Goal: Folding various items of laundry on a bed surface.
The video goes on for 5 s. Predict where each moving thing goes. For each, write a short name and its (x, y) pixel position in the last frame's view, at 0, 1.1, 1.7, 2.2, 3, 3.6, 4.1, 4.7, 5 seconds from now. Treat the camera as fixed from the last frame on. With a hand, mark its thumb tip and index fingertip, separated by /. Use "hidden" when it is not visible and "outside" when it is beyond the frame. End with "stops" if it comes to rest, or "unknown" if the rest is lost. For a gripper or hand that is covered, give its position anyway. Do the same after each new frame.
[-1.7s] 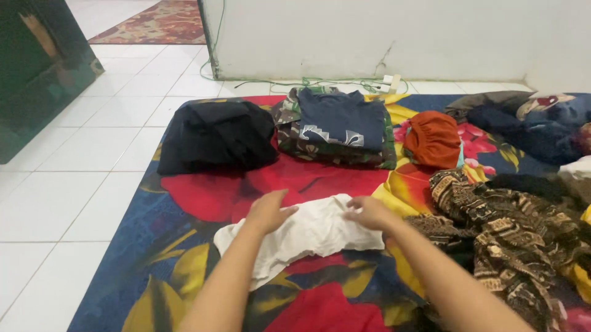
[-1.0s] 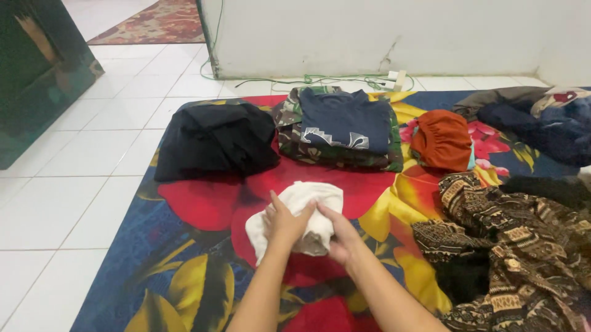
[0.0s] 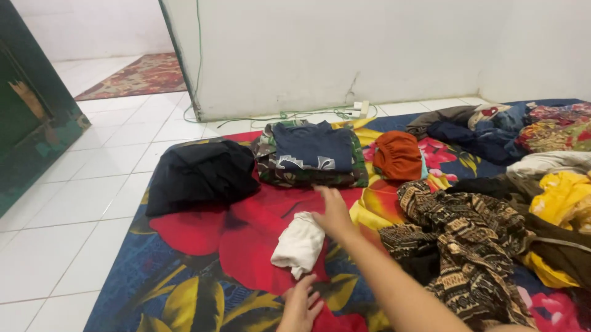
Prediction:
small white garment: (299, 243) (325, 104) (301, 125) (299, 109) (303, 139) stops
brown patterned batik garment: (466, 249) (466, 249) (466, 249) (466, 249) (466, 249) (422, 195) (228, 269) (280, 262) (271, 263)
long black garment: (420, 267) (420, 267) (420, 267) (420, 267) (420, 267) (420, 267) (420, 267) (375, 297) (410, 241)
left hand: (310, 277)/(303, 280) (277, 240)/(269, 224) (279, 237)/(272, 221) (281, 238)/(272, 222) (292, 245)/(291, 240) (402, 247)/(375, 214) (181, 241)/(190, 236) (312, 302)/(304, 268) (291, 291)/(275, 270)
right hand: (310, 218)/(315, 190) (324, 123)/(324, 100) (307, 115)/(311, 107) (304, 127)/(295, 105) (349, 254)/(342, 238) (407, 152)/(402, 137) (375, 275)/(386, 238) (374, 251)/(368, 242) (482, 210)/(479, 207)

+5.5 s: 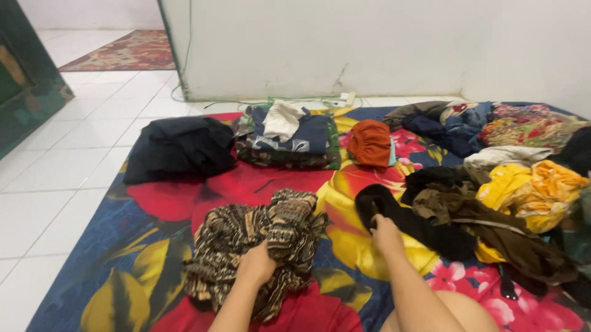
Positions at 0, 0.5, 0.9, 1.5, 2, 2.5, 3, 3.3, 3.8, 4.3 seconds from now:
brown patterned batik garment: (257, 244) (281, 228) (298, 209) (276, 211) (260, 222) (279, 205) (277, 222) (260, 244) (273, 227) (248, 197)
long black garment: (417, 226) (438, 185) (496, 203) stops
left hand: (273, 258)/(269, 244) (297, 209)/(284, 212) (296, 168)/(287, 162) (167, 182)/(124, 183) (287, 194)/(277, 179) (246, 169)/(255, 173) (257, 163)/(281, 174) (273, 153)/(285, 162) (207, 253)/(166, 233) (38, 165)/(57, 162)
right hand: (367, 233)/(372, 218) (480, 122)/(511, 112) (316, 222)/(323, 179) (411, 113)/(420, 92) (330, 121)/(331, 95) (350, 121)/(350, 112) (325, 157)/(340, 138) (297, 205)/(292, 188) (385, 167)/(374, 161) (401, 131)/(391, 133)

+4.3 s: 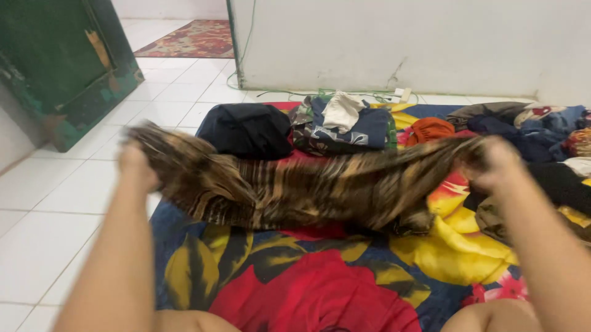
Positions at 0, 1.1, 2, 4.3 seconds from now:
brown patterned batik garment: (300, 189) (331, 207) (365, 180) (341, 237)
left hand: (134, 139)/(147, 137) (275, 228)/(273, 221) (237, 153)/(242, 148) (162, 292)/(176, 278)
right hand: (477, 138)/(465, 139) (431, 217)/(430, 203) (513, 142)/(494, 132) (520, 272)/(528, 280)

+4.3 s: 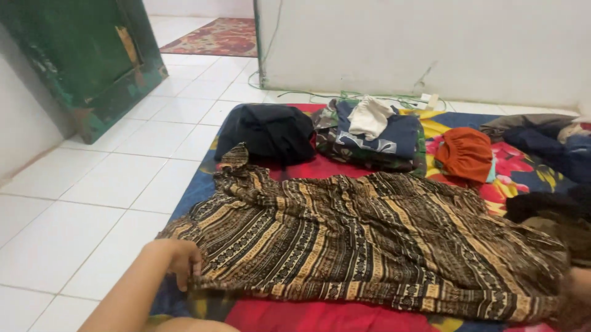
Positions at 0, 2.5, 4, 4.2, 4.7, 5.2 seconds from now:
brown patterned batik garment: (360, 242) (338, 179) (372, 213) stops
right hand: (551, 288)/(560, 298) outside (344, 219)/(345, 202) (373, 220)/(376, 202) (434, 227)/(433, 212) (466, 227)/(471, 209)

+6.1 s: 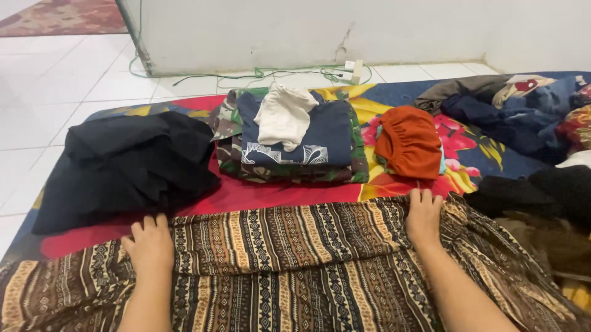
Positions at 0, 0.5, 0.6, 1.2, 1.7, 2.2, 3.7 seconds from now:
brown patterned batik garment: (295, 263) (288, 278) stops
left hand: (160, 230)/(158, 220) (185, 227)/(175, 225) (232, 227)/(225, 220) (221, 279)/(201, 246) (301, 321)/(284, 292) (212, 328)/(187, 306) outside/(223, 331)
right hand: (417, 203)/(412, 193) (386, 190)/(384, 173) (348, 206)/(343, 188) (515, 202)/(527, 188) (315, 302)/(314, 274) (426, 287)/(424, 260) outside

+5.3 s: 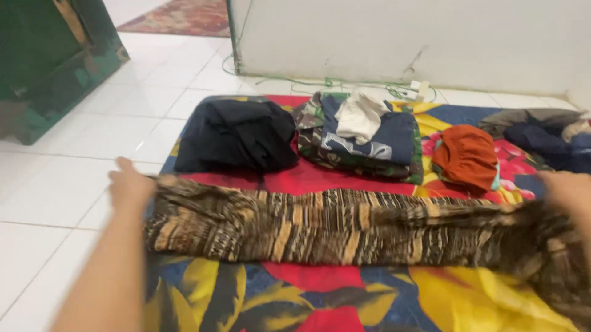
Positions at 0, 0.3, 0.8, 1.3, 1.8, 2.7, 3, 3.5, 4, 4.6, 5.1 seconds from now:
brown patterned batik garment: (351, 231) (333, 228) (334, 251) (326, 255) (338, 255) (327, 251) (340, 252) (340, 252) (387, 237) (419, 236) (394, 233)
left hand: (144, 180)/(125, 171) (216, 243)/(216, 224) (171, 266)/(198, 245) (282, 250)/(277, 210) (217, 231)/(214, 212) (356, 268)/(347, 238) (403, 268)/(390, 233) (401, 273)/(384, 232) (397, 275)/(381, 234) (446, 248)/(443, 217) (469, 254)/(464, 223)

